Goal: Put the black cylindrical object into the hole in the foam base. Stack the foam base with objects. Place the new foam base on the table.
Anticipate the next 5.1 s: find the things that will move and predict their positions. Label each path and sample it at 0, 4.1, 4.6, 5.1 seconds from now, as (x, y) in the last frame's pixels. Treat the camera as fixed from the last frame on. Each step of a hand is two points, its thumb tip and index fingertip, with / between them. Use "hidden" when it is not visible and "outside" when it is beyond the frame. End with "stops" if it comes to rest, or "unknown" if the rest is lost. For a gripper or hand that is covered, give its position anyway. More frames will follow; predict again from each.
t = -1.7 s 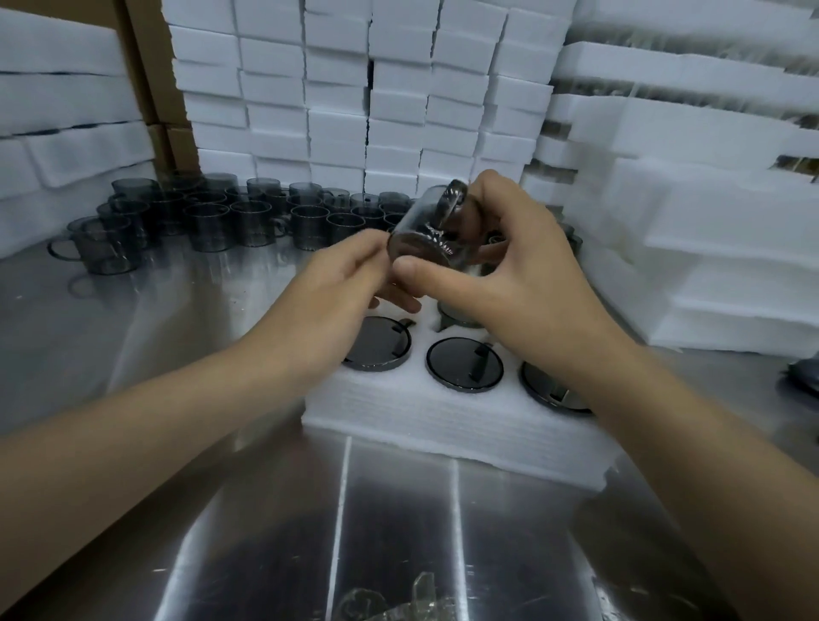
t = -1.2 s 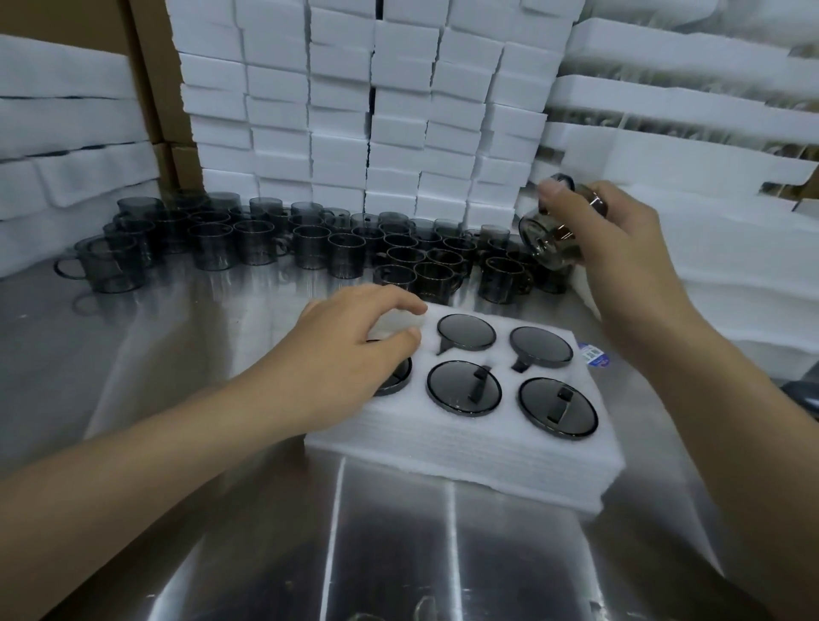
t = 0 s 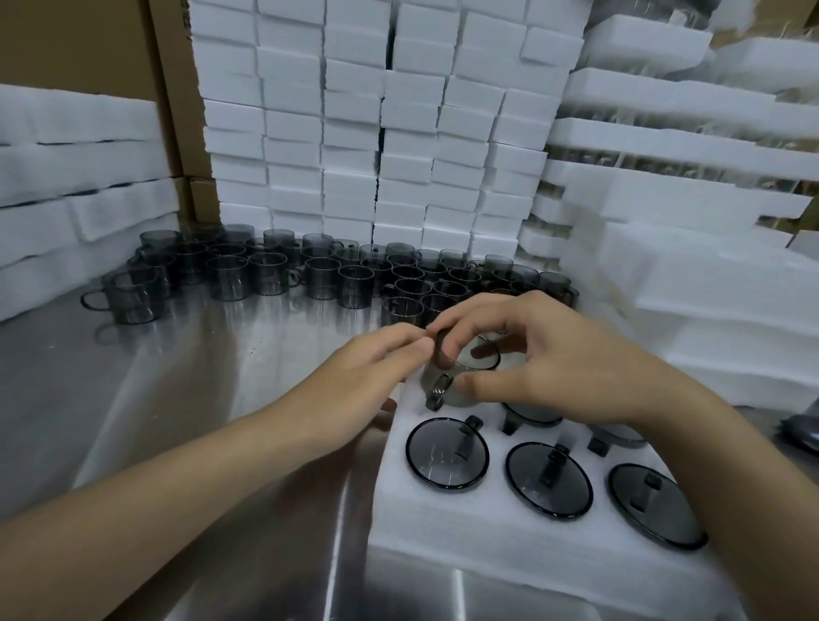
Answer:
white foam tray filled with mugs: (544, 493) hidden (32, 50) (32, 50)

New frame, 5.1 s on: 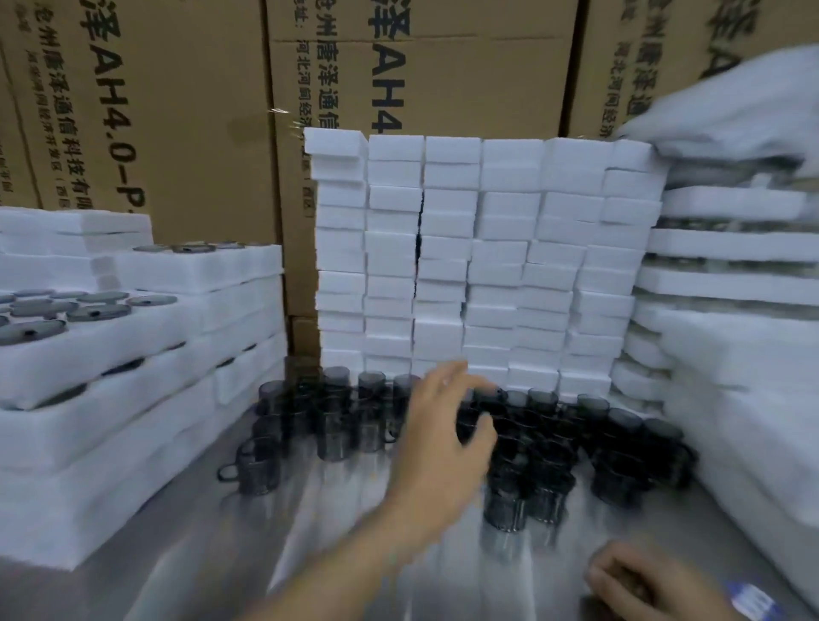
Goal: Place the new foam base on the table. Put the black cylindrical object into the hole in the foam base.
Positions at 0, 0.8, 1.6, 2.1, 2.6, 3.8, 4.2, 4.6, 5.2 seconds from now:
smoky glass mug: hidden hidden (519, 499) (507, 487) (542, 514) (560, 505) (567, 498) (567, 505) (559, 522)

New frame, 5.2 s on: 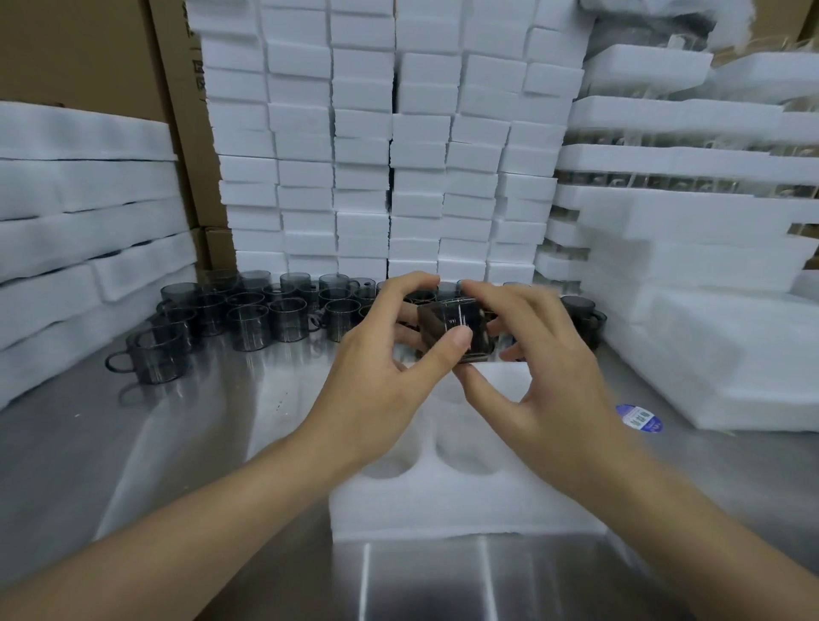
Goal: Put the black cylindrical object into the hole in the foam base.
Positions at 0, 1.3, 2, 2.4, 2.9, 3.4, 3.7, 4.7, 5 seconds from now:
smoky glass mug: (454, 329) (465, 342) (468, 361) (467, 360) (470, 363) (497, 364) (493, 375) (537, 368) (540, 368)
left hand: (464, 326)/(444, 278) (446, 319)/(453, 296) (468, 344)/(469, 323) (470, 348)/(465, 312) (469, 352)/(469, 323) (467, 357)/(475, 324) (459, 370)/(467, 362) (462, 387)/(469, 390) (463, 388)/(470, 394)
right hand: (464, 364)/(470, 287) (450, 373)/(462, 318) (439, 390)/(443, 334) (438, 391)/(443, 327) (442, 392)/(447, 331) (470, 400)/(467, 329) (465, 394)/(461, 343) (514, 385)/(504, 351) (524, 385)/(504, 347)

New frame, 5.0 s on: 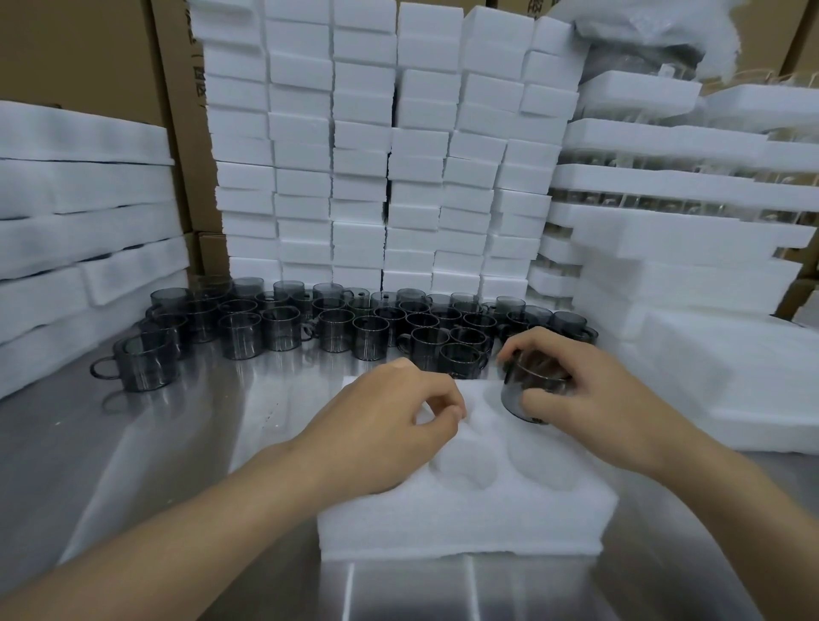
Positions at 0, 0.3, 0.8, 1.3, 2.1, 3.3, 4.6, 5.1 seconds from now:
smoky glass mug: (535, 385) (522, 387) (518, 388) (517, 393) (512, 403) hidden hidden (501, 396)
smoky glass mug: (462, 361) (462, 361) (462, 361) (462, 361) (462, 361) (464, 352) (444, 347) (446, 342)
left hand: (457, 403)/(464, 410) (457, 405)/(464, 412) (458, 405)/(464, 413) (457, 404)/(466, 413) (462, 404)/(463, 417) (459, 404)/(468, 411) (436, 392)/(451, 309) (448, 382)/(446, 321)
right hand: (518, 401)/(499, 363) (513, 409)/(485, 359) (508, 400)/(482, 372) (508, 405)/(478, 380) (470, 415)/(458, 358) (439, 352)/(462, 350) (425, 389)/(446, 331) (446, 384)/(446, 301)

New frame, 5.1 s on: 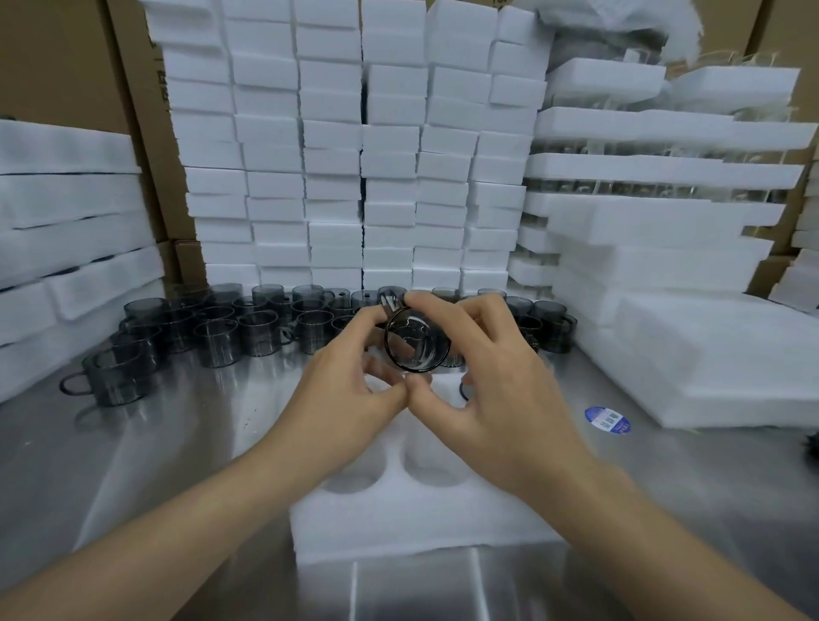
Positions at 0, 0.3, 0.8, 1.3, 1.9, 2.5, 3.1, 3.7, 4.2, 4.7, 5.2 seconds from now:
smoky glass mug: (416, 338) (414, 337) (415, 341) (413, 342) (415, 351) (417, 362) (423, 364) (423, 366) (423, 361) (405, 340) (421, 327)
left hand: (422, 377)/(416, 317) (416, 372)/(384, 261) (420, 378)/(409, 285) (432, 379)/(418, 302) (439, 383)/(427, 323) (436, 393)/(428, 344) (436, 400)/(433, 348) (437, 406)/(433, 350) (438, 405)/(429, 357) (415, 381)/(412, 310) (442, 375)/(414, 290)
right hand: (416, 380)/(411, 297) (420, 377)/(409, 295) (423, 379)/(407, 300) (430, 383)/(400, 305) (434, 386)/(401, 322) (423, 399)/(404, 371) (422, 403)/(405, 382) (423, 404)/(409, 387) (428, 393)/(405, 353) (415, 379)/(407, 307) (422, 331)/(415, 342)

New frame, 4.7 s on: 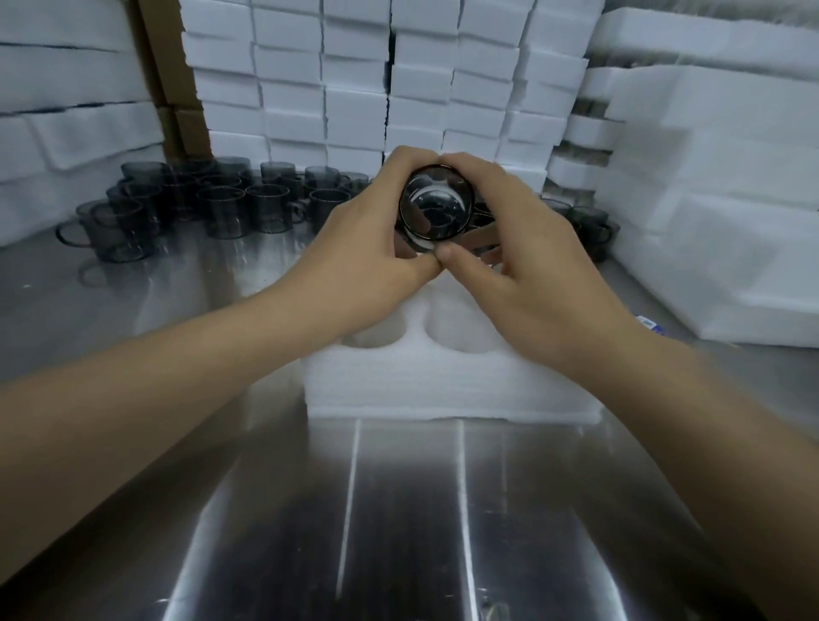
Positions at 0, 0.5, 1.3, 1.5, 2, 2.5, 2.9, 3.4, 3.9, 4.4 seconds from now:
white six-hole foam tray: (452, 343) (452, 343) (452, 343) (452, 343) (452, 343) (452, 343) (452, 343) (457, 337) (460, 338) (404, 333)
smoky glass mug: (436, 206) (458, 183) (456, 195) (469, 181) (461, 180) (480, 179) (516, 173) (510, 195) (565, 182) (560, 211)
left hand: (443, 253)/(448, 168) (478, 242)/(457, 134) (476, 237)/(453, 150) (462, 239)/(447, 147) (470, 205)/(452, 159) (479, 209)/(461, 186) (406, 184)/(429, 170) (388, 243)/(421, 236) (385, 249)/(414, 250) (357, 240)/(381, 242)
right hand: (445, 249)/(444, 161) (463, 182)/(449, 204) (439, 219)/(457, 227) (467, 218)/(494, 164) (466, 202)/(486, 147) (480, 215)/(495, 114) (483, 207)/(507, 161) (493, 179)/(485, 192) (563, 169)/(535, 126) (552, 204)/(511, 189)

